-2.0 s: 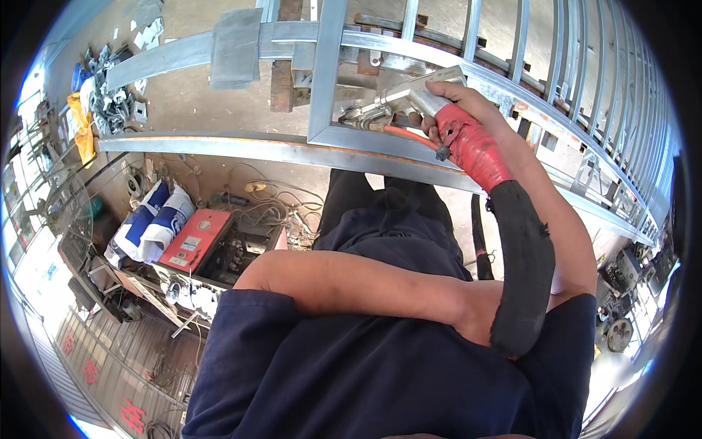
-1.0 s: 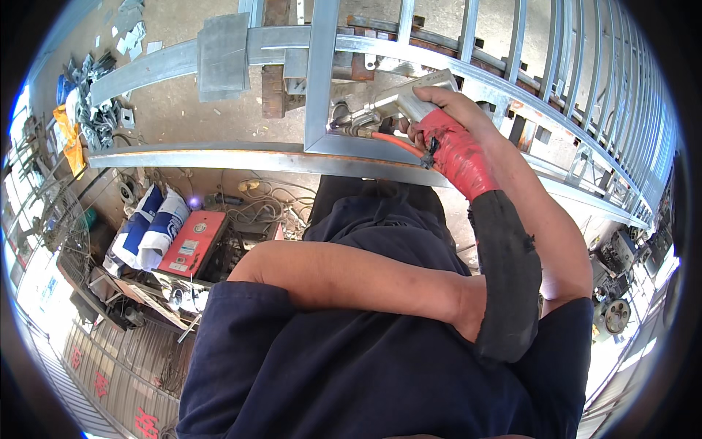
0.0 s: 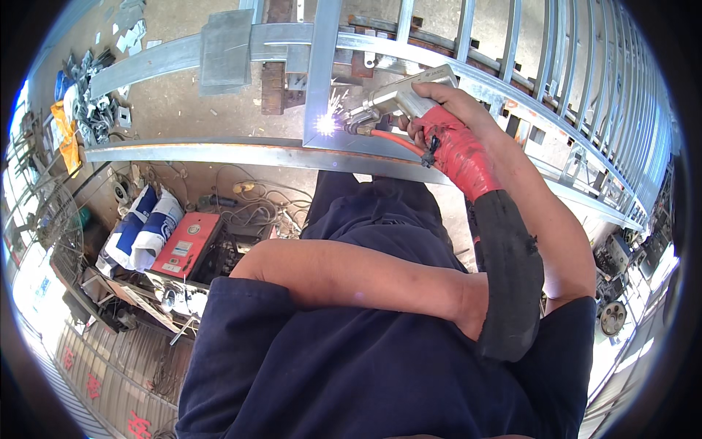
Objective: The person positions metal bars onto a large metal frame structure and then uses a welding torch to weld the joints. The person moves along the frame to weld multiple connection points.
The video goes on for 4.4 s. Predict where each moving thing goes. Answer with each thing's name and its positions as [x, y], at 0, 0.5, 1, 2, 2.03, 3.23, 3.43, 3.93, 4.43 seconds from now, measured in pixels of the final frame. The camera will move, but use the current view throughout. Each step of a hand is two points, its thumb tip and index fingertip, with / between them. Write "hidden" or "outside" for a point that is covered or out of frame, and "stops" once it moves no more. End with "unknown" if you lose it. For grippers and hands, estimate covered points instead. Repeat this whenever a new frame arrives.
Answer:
welding torch with red-taped handle and black hose: [422, 108] [422, 110] [426, 114] [482, 156] [490, 163] [304, 223] [299, 220] [294, 213] [292, 212]
left hand: [505, 345]/[520, 336] [506, 346]/[523, 337] [503, 354]/[521, 348] [423, 348]/[435, 342] [417, 341]/[428, 334] [261, 291]/[276, 288] [242, 287]/[254, 287] [229, 275]/[236, 273] [226, 274]/[234, 273]
right hand: [416, 81]/[403, 105] [419, 84]/[406, 104] [421, 86]/[408, 106] [496, 145]/[462, 147] [507, 156]/[469, 156] [269, 239]/[314, 224] [262, 229]/[301, 219] [260, 217]/[278, 213] [260, 214]/[275, 210]

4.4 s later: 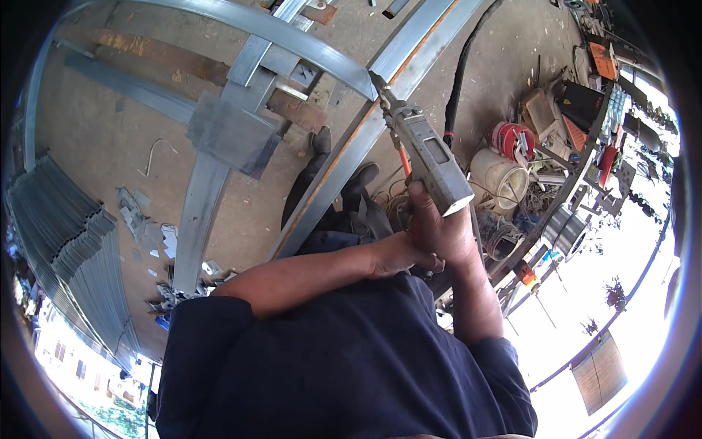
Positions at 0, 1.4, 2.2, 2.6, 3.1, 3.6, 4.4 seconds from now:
welding torch with red-taped handle and black hose: [429, 157] [431, 161] [430, 165] [431, 168] [429, 169] [431, 172] [431, 175]
right hand: [412, 183]/[417, 170] [413, 186]/[415, 178] [413, 190]/[416, 179] [413, 192]/[416, 181] [412, 193]/[415, 184] [412, 198]/[415, 186] [411, 200]/[414, 188]

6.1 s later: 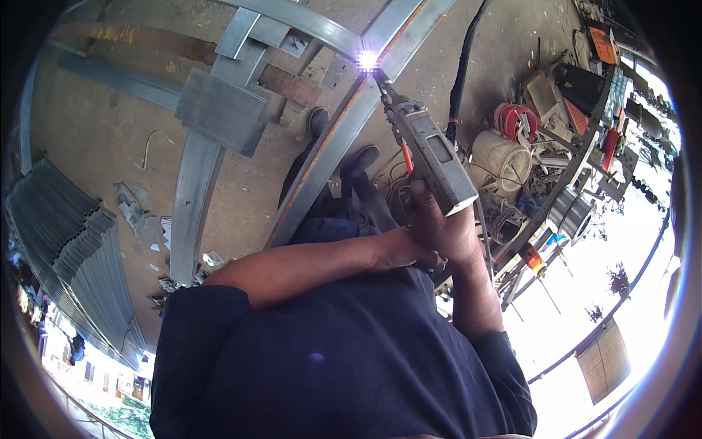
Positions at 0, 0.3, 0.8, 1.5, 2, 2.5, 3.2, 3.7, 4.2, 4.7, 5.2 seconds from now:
welding torch with red-taped handle and black hose: [432, 156] [432, 157] [432, 159] [431, 162] [430, 162] [431, 163] [431, 162] [432, 163] [445, 161] [483, 104] [414, 40]
left hand: [440, 266]/[444, 260] [440, 267]/[445, 260] [439, 267]/[444, 260] [441, 272]/[444, 258] [439, 269]/[443, 257] [439, 270]/[444, 257] [439, 269]/[443, 259] [440, 269]/[446, 259] [444, 260]/[451, 245] [261, 67]/[227, 50] [249, 74]/[225, 50]
right hand: [411, 185]/[427, 153] [411, 186]/[429, 151] [410, 189]/[422, 161] [414, 190]/[417, 182] [412, 188]/[418, 175] [414, 192]/[419, 177] [413, 191]/[419, 174] [412, 190]/[419, 175] [419, 204]/[443, 155] [450, 144]/[479, 84] [422, 82]/[404, 21]

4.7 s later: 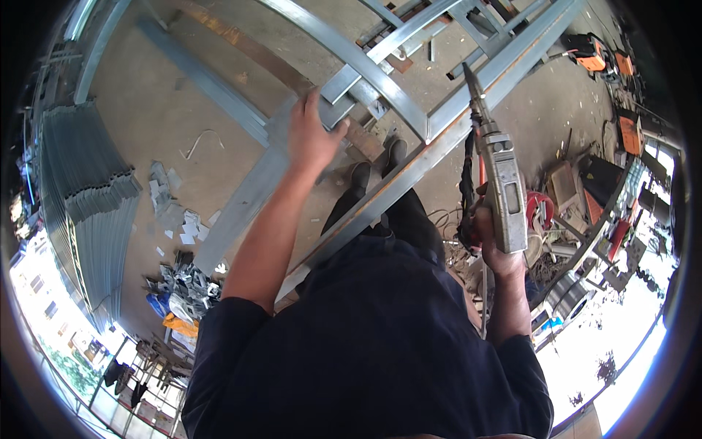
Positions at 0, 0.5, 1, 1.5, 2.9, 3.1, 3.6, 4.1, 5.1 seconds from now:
welding torch with red-taped handle and black hose: [501, 187] [464, 132] [434, 101] [428, 100] [415, 107] [417, 109] [422, 115] [427, 120] [443, 125]
left hand: [345, 117]/[323, 93] [330, 117]/[316, 90] [337, 110]/[325, 89] stops
right hand: [472, 213]/[502, 172] [462, 164]/[461, 116] [433, 127]/[431, 100] [425, 125]/[427, 100] [410, 131]/[414, 88] [412, 134]/[418, 92] [417, 140]/[423, 98] [421, 145]/[426, 102] [433, 151]/[439, 127]

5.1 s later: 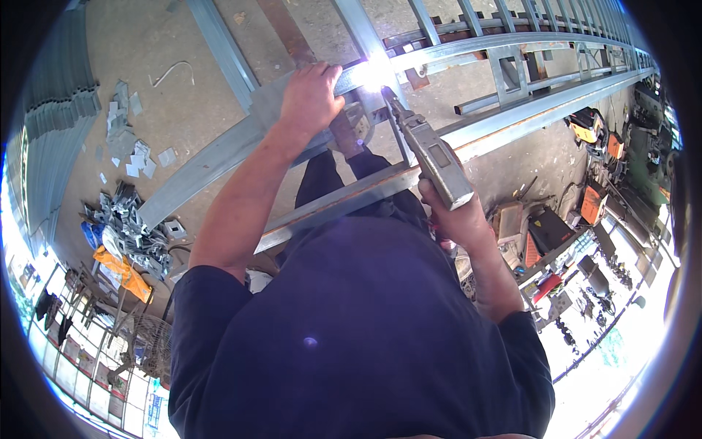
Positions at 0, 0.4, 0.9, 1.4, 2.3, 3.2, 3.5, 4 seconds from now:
welding torch with red-taped handle and black hose: [438, 160] [435, 157] [437, 159] [543, 180] [414, 15] [391, 12] stops
left hand: [337, 97]/[337, 72] [341, 98]/[338, 66] [333, 121]/[311, 86] [388, 179]/[390, 143] [611, 324]/[626, 299] unknown
right hand: [420, 183]/[432, 158] [417, 181]/[435, 145] [420, 181]/[435, 157] [517, 238]/[509, 177] [310, 17]/[377, 12] [319, 17]/[364, 21] [316, 17]/[359, 24] [303, 25]/[368, 19]

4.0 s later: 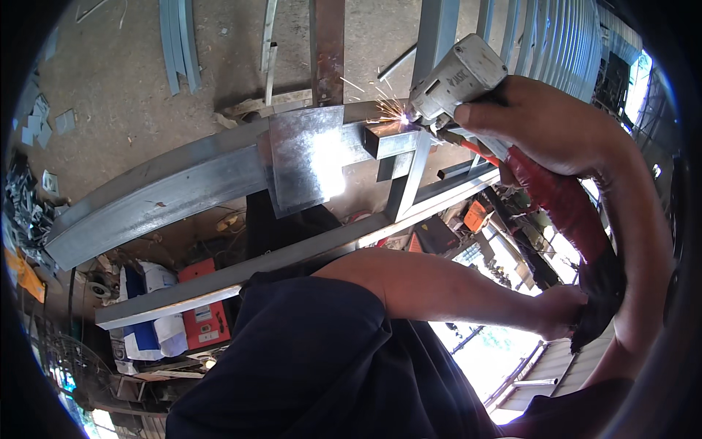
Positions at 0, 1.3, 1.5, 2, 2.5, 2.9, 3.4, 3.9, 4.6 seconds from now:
welding torch with red-taped handle and black hose: [472, 101] [489, 107] [492, 110] [494, 113] [555, 139] [543, 249] [448, 231] [451, 203] [453, 194]
left hand: [576, 323]/[578, 320] [584, 319]/[583, 316] [583, 321]/[583, 317] [582, 321]/[584, 320] [526, 320]/[526, 313] [430, 247]/[432, 237] [440, 110]/[436, 94] [433, 114]/[427, 84] [438, 118]/[433, 85]
right hand: [456, 115]/[481, 127] [464, 130]/[490, 127] [469, 132]/[493, 131] [473, 144]/[500, 137] [565, 205]/[547, 181] [526, 274]/[526, 241] [441, 252]/[443, 221] [453, 224]/[441, 193] [457, 212]/[436, 187]

